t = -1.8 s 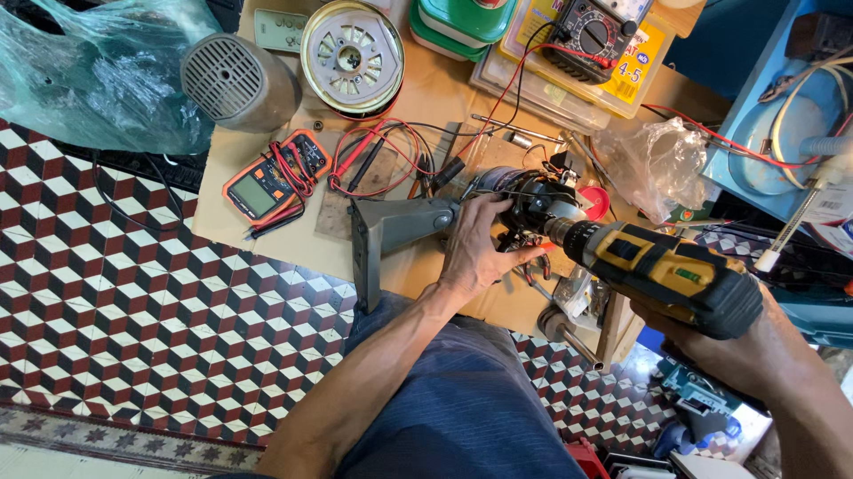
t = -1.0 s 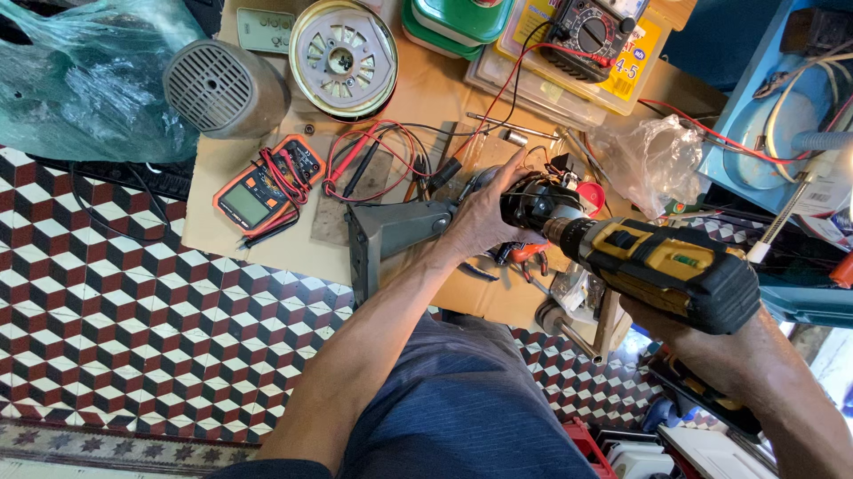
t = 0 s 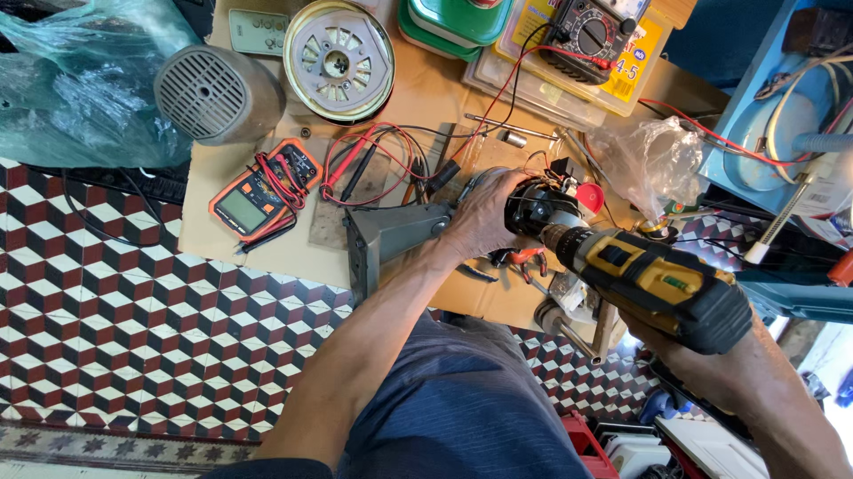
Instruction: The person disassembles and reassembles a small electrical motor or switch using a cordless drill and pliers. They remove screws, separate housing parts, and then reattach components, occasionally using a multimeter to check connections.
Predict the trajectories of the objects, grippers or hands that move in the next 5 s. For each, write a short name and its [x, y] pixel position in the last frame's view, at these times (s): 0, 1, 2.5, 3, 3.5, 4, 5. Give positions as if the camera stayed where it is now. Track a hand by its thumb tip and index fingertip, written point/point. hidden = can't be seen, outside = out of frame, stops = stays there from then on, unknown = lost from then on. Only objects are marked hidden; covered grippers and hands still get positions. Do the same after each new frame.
yellow and black cordless drill: [657, 287] [711, 430] [625, 266] stops
electric fan motor: [540, 209] [548, 213] [548, 212] [530, 206] [520, 197] [527, 198] [540, 197]
left hand: [544, 247]/[534, 172] [548, 251]/[548, 176] [546, 212]/[516, 192] [508, 204]/[502, 186] [504, 189]/[489, 160] [543, 217]/[528, 141] [551, 223]/[501, 147]
right hand: [623, 321]/[627, 292] [668, 430]/[684, 401] [619, 290]/[610, 269] [588, 226]/[573, 224] [571, 226]/[562, 224] [557, 233]/[542, 236] [590, 217]/[572, 239]

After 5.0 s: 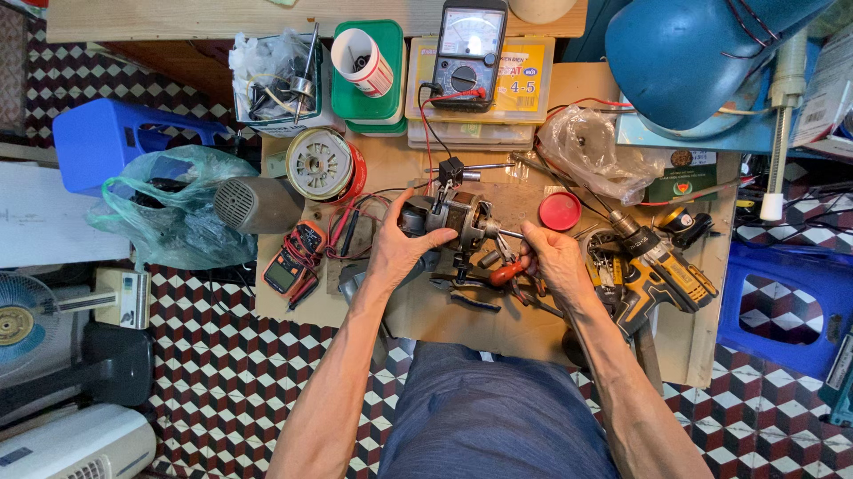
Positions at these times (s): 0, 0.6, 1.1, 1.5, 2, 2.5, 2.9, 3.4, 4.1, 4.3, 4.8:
electric fan motor: [460, 220] [446, 217] [451, 211] [453, 209] [453, 207] [454, 206] [455, 212] [425, 221] [387, 277] [388, 279] [399, 276]
left hand: [451, 235]/[412, 191] [442, 229]/[395, 197] [423, 211]/[398, 188] [427, 205]/[399, 185] [431, 202]/[402, 182] [431, 210]/[403, 182] [431, 220]/[404, 187] [384, 214]/[391, 209] [353, 260]/[397, 257] [360, 260]/[399, 262] [374, 254]/[403, 254]
right hand: [529, 227]/[523, 250] [523, 211]/[519, 238] [527, 202]/[525, 228] [525, 202]/[523, 228] [524, 203]/[523, 229] [525, 206]/[523, 230] [526, 209]/[523, 231] [471, 210]/[466, 231] [410, 309]/[420, 309] [411, 322]/[416, 318] [486, 330]/[491, 322]

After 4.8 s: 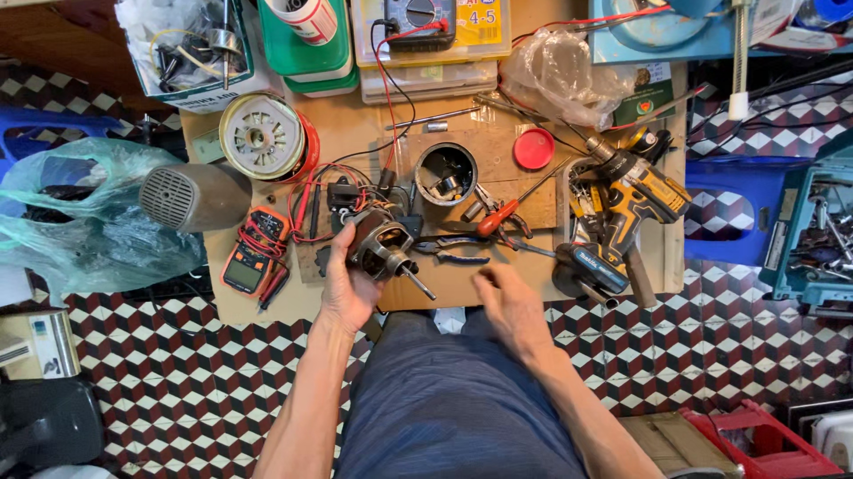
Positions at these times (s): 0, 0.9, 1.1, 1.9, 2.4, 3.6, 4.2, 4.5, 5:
electric fan motor: [378, 246] [396, 242] [398, 239] [402, 219] [413, 220] [391, 224] [384, 231] stops
red-handled needle-nose pliers: [501, 222] [505, 218] [507, 217] [433, 246] [438, 276] [461, 277] [451, 260] [431, 257] [481, 258]
red-handled screwdriver: [508, 210] [551, 224] [544, 219] stops
left hand: [346, 227]/[376, 222] [370, 226]/[387, 219] [371, 223]/[389, 216] [376, 214]/[416, 210] [379, 219]/[416, 210] [347, 220]/[399, 200] [344, 217]/[404, 209] [344, 215]/[407, 223] [342, 211]/[402, 218]
right hand: [479, 282]/[481, 274] [506, 237]/[508, 205] [505, 232]/[514, 215] [421, 263]/[412, 268] [436, 271]/[427, 280] [438, 286]/[442, 273] [448, 278]/[457, 264] [440, 269]/[445, 252] [454, 269]/[462, 271]

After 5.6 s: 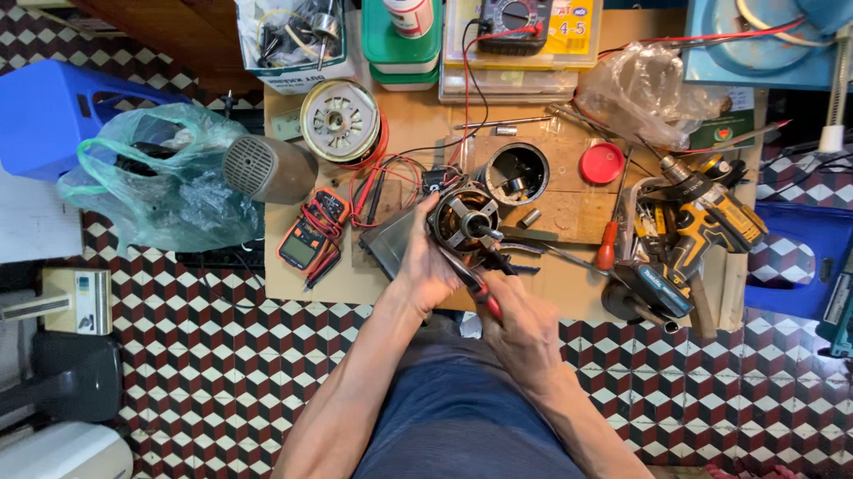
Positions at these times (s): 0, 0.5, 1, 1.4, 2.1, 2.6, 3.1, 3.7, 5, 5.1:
electric fan motor: [464, 220] [462, 226] [465, 220] [466, 222] [452, 215] [460, 209] [462, 210] [456, 214] [445, 214] [442, 211]
red-handled needle-nose pliers: [473, 282] [578, 212] [550, 212] [550, 212] [548, 206] [599, 204] [595, 218] [539, 254] [548, 228] [534, 220]
left hand: [429, 194]/[482, 209] [435, 210]/[451, 215] [445, 209]/[459, 214] [445, 211]/[459, 216] [423, 201]/[444, 207] [426, 188]/[455, 195] [430, 191]/[460, 198] [432, 197]/[449, 202] [407, 189]/[453, 198] [402, 187]/[453, 197]
right hand: [477, 292]/[480, 277] [567, 219]/[581, 224] [520, 249]/[530, 245] [524, 244]/[521, 265] [543, 221]/[560, 205] [570, 229]/[597, 199] [567, 240]/[588, 206] [531, 266]/[550, 230] [537, 248]/[545, 221] [536, 241]/[544, 211]

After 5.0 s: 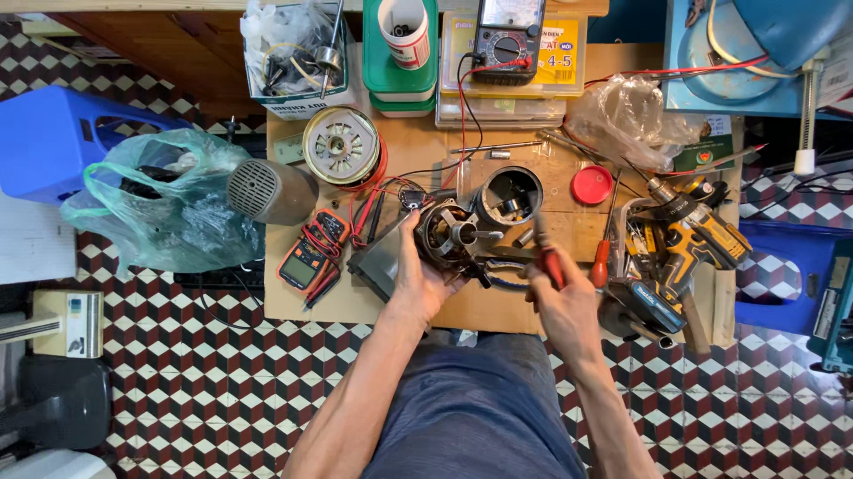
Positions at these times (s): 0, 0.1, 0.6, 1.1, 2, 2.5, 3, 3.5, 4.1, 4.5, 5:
electric fan motor: [446, 236] [444, 232] [441, 240] [452, 243] [457, 244] [452, 247] [456, 246] [464, 247] [468, 248] [479, 233] [484, 223]
red-handled needle-nose pliers: [545, 249] [532, 242] [579, 240] [562, 243] stops
left hand: [412, 211]/[454, 220] [407, 210]/[454, 220] [408, 218]/[450, 226] [426, 221]/[447, 228] [437, 233]/[447, 232] [423, 229]/[450, 232] [445, 244]/[453, 240] [466, 260]/[455, 230] [476, 259]/[466, 236] [452, 249]/[454, 236] [475, 241]/[461, 231]
right hand: [534, 268]/[541, 242] [534, 261]/[541, 233] [569, 257]/[581, 252] [499, 264]/[515, 257] [513, 257]/[519, 287] [492, 282]/[509, 286] [514, 286]/[508, 309] [536, 281]/[541, 312] [488, 295]/[527, 232] [480, 274]/[504, 213] [486, 262]/[508, 207]

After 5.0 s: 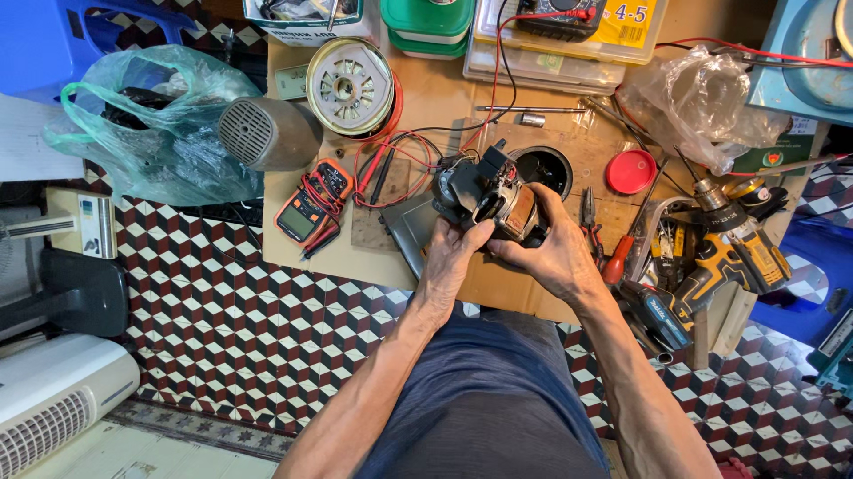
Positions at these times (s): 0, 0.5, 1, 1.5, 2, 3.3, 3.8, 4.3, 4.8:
electric fan motor: [501, 202] [506, 190] [503, 184] [519, 180] [527, 184] [589, 200] [471, 254] [389, 274] [637, 400]
gray plastic fan base with neck: [409, 230] [409, 230] [409, 230] [409, 230] [409, 230] [418, 241] [366, 308] [353, 287] [523, 317]
left hand: [486, 226]/[473, 204] [484, 210]/[476, 204] [466, 198]/[480, 196] [467, 198]/[484, 184] [479, 203]/[495, 184] [422, 266]/[423, 260] [396, 324]/[395, 307] [383, 307]/[385, 289] [511, 326]/[511, 323]
right hand: [495, 250]/[532, 184] [500, 235]/[533, 172] [519, 209]/[536, 168] [547, 190]/[530, 190] [568, 199]/[544, 201] [631, 242]/[605, 197] [503, 282]/[486, 235] [425, 309]/[403, 290] [631, 462]/[633, 393]

